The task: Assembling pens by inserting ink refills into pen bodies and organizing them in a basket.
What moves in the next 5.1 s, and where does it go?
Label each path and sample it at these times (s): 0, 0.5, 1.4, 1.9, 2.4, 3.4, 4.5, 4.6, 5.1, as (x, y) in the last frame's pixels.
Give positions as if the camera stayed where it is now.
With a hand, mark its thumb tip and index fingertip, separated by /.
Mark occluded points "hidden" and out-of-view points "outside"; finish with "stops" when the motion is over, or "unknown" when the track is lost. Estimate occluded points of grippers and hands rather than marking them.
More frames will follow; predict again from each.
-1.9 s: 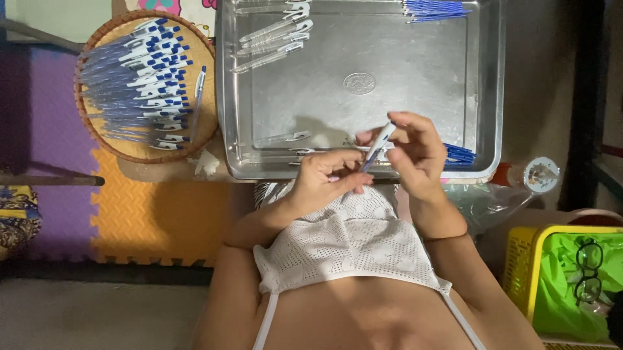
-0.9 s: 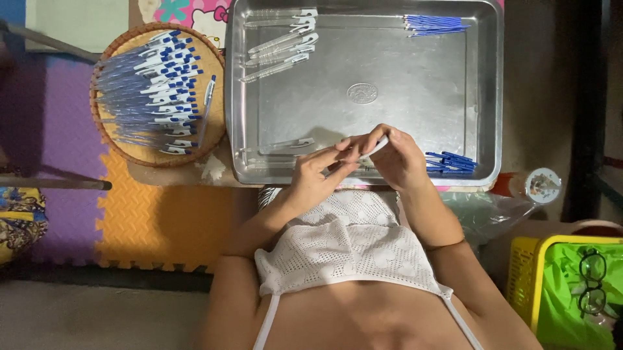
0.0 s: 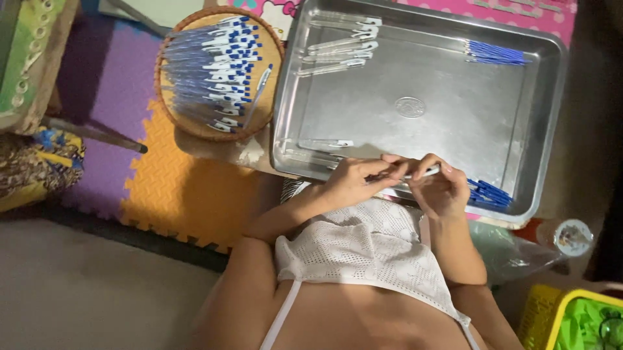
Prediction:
clear retractable pen with white clip and blue button: (409, 176) (404, 182) (400, 177) (254, 89) (257, 83) (268, 87) stops
left hand: (396, 179)/(399, 172) (393, 186)/(397, 181) (384, 181)/(393, 173) (260, 92)/(251, 82) (264, 93)/(263, 86) (391, 161)/(387, 154) (387, 160)/(393, 159) (386, 154)/(392, 150) (406, 180)/(409, 168)
right hand: (444, 162)/(409, 178) (447, 179)/(419, 193) (390, 183)/(415, 141) (415, 177)/(420, 177) (414, 175)/(418, 175) (506, 157)/(497, 166) (512, 60)/(514, 58) (516, 64)/(518, 63) (528, 148)/(536, 141)

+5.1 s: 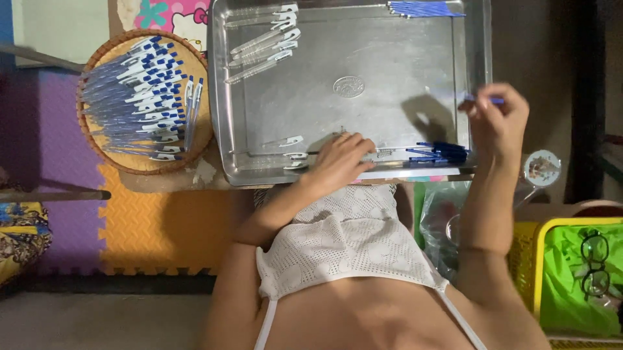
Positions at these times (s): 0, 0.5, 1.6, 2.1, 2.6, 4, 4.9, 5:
clear pen barrel with white clip: (280, 143) (280, 143) (280, 143) (280, 143) (280, 143) (317, 169) (324, 166) (324, 166)
thin blue ink refill: (484, 99) (433, 137) (440, 140) (406, 158) (373, 152) (379, 156) hidden hidden
small metal spring: hidden hidden (360, 148) (350, 161) (339, 167) hidden hidden hidden
left hand: (371, 162)/(371, 149) (363, 159)/(363, 158) (356, 151)/(365, 146) (361, 163)/(355, 140) (362, 159)/(368, 147) (320, 175)/(325, 161) (325, 167)/(330, 161) (326, 167)/(330, 160)
right hand: (479, 103)/(484, 94) (450, 138)/(448, 132) (470, 128)/(458, 129) (440, 156)/(430, 153) (399, 144)/(385, 145) (387, 153)/(377, 154) (430, 155)/(433, 144) (451, 164)/(454, 150)

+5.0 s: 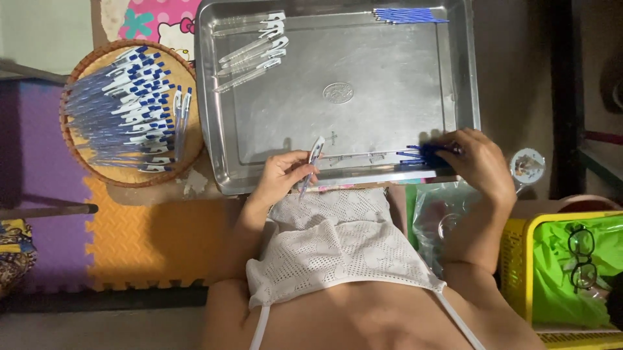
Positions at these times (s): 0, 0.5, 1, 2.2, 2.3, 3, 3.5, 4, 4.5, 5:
clear pen barrel with white clip: (311, 165) (313, 166) (314, 166) (338, 167) (341, 168) (345, 172) (349, 175) (352, 168) (349, 164) (355, 164)
dark blue pen plunger: hidden hidden hidden (388, 139) (382, 142) (399, 136) (386, 139) (380, 132) (368, 134) (378, 131)
left hand: (314, 166)/(318, 158) (314, 166)/(319, 158) (314, 166)/(319, 160) (339, 165)/(348, 153) (342, 168)/(349, 155) (348, 178)/(351, 166) (349, 185)/(352, 168) (351, 179)/(353, 158) (344, 188)/(357, 169) (346, 191)/(362, 169)
right hand: (438, 158)/(441, 144) (438, 160)/(435, 150) (435, 158)/(432, 148) (386, 141)/(391, 134) (380, 146)/(383, 139) (418, 131)/(411, 122) (389, 136)/(387, 132) (372, 137)/(368, 137) (376, 138)/(362, 123) (387, 127)/(381, 121)

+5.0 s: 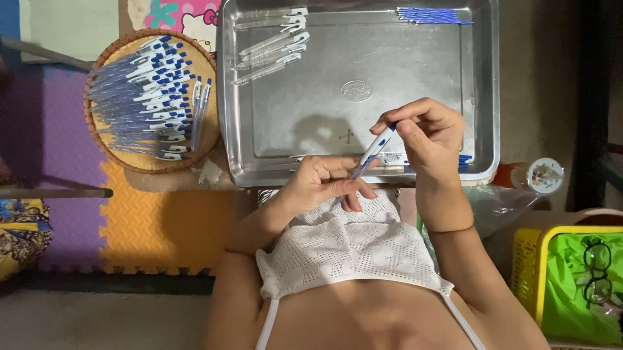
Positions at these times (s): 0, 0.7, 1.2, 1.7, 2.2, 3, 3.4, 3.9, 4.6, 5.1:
clear pen barrel with white clip: (367, 158) (367, 154) (367, 148) (352, 151) (352, 153) (203, 97) (183, 94) (184, 92) (188, 101) (188, 101)
dark blue pen plunger: (391, 127) (389, 122) (384, 120) (380, 135) hidden hidden hidden hidden hidden hidden
left hand: (356, 186)/(372, 166) (354, 181)/(368, 162) (358, 175)/(361, 145) (342, 161)/(348, 146) (344, 165)/(349, 151) (198, 110)/(197, 97) (193, 102)/(184, 91) (198, 104)/(184, 91) (335, 138)/(346, 123) (345, 140)/(352, 134)
right hand: (400, 124)/(394, 118) (409, 120)/(397, 113) (362, 159)/(375, 97) (386, 154)/(349, 134) (386, 135)/(358, 138) (364, 146)/(371, 110) (361, 147)/(366, 111) (394, 135)/(406, 103) (468, 113)/(463, 115) (441, 8)/(440, 2)

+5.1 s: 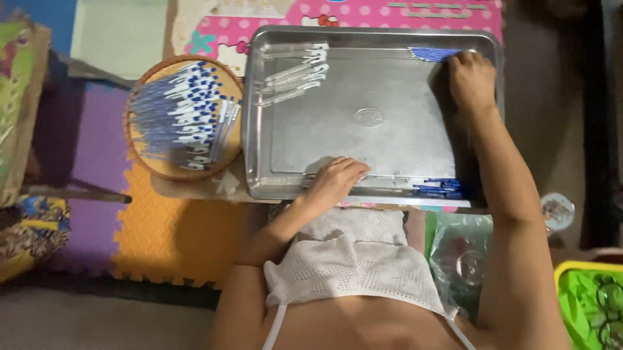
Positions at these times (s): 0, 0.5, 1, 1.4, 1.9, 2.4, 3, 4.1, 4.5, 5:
clear pen barrel with white clip: (305, 177) (305, 177) (305, 177) (305, 177) (305, 177) (305, 177) (309, 185) (331, 178) (351, 187) (343, 180)
thin blue ink refill: hidden (451, 59) (405, 167) (392, 178) (401, 184) (423, 164) (418, 166) (402, 174) (384, 156) hidden
small metal spring: hidden (355, 167) (346, 166) (358, 176) (382, 171) (399, 167) (393, 170) hidden hidden hidden
left hand: (361, 173)/(368, 168) (358, 170)/(359, 166) (354, 170)/(353, 158) (361, 181)/(363, 169) (372, 190)/(374, 187) (307, 177)/(306, 168) (303, 187)/(302, 182) (330, 181)/(337, 171) (354, 194)/(357, 180) (345, 184)/(343, 169)
right hand: (455, 63)/(454, 58) (463, 67)/(463, 55) (405, 171)/(409, 166) (400, 180)/(400, 176) (406, 185)/(392, 182) (441, 165)/(432, 157) (429, 167)/(420, 161) (403, 173)/(392, 171) (377, 165)/(400, 131) (380, 170)/(384, 139)

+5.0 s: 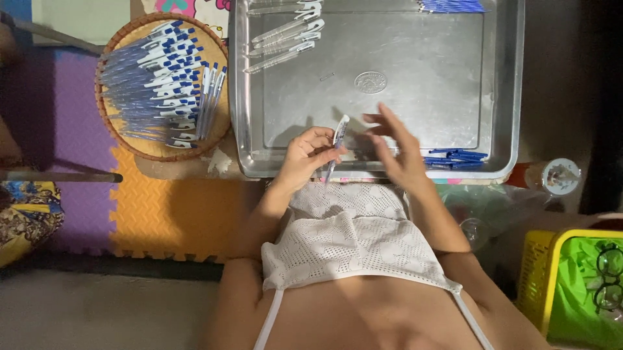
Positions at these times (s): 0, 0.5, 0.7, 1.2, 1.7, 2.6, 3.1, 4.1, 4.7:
clear pen barrel with white clip: (336, 148) (333, 146) (332, 148) (342, 160) (346, 157) (354, 155) (357, 160) (377, 153) (383, 155)
dark blue pen plunger: hidden (458, 150) (459, 151) (380, 156) (373, 159) (425, 118) (416, 132) (406, 121) (414, 125)
left hand: (338, 152)/(335, 136) (332, 153)/(334, 135) (333, 155)/(334, 135) (348, 160)/(352, 144) (349, 158)/(351, 145) (362, 161)/(362, 143) (365, 165)/(366, 149) (371, 175)/(373, 151) (374, 176)/(379, 153)
right hand: (375, 136)/(380, 101) (467, 164)/(463, 144) (464, 160)/(460, 147) (377, 161)/(372, 152) (363, 163)/(356, 156) (438, 116)/(438, 102) (433, 126)/(426, 122) (413, 132)/(403, 107) (420, 125)/(416, 118)

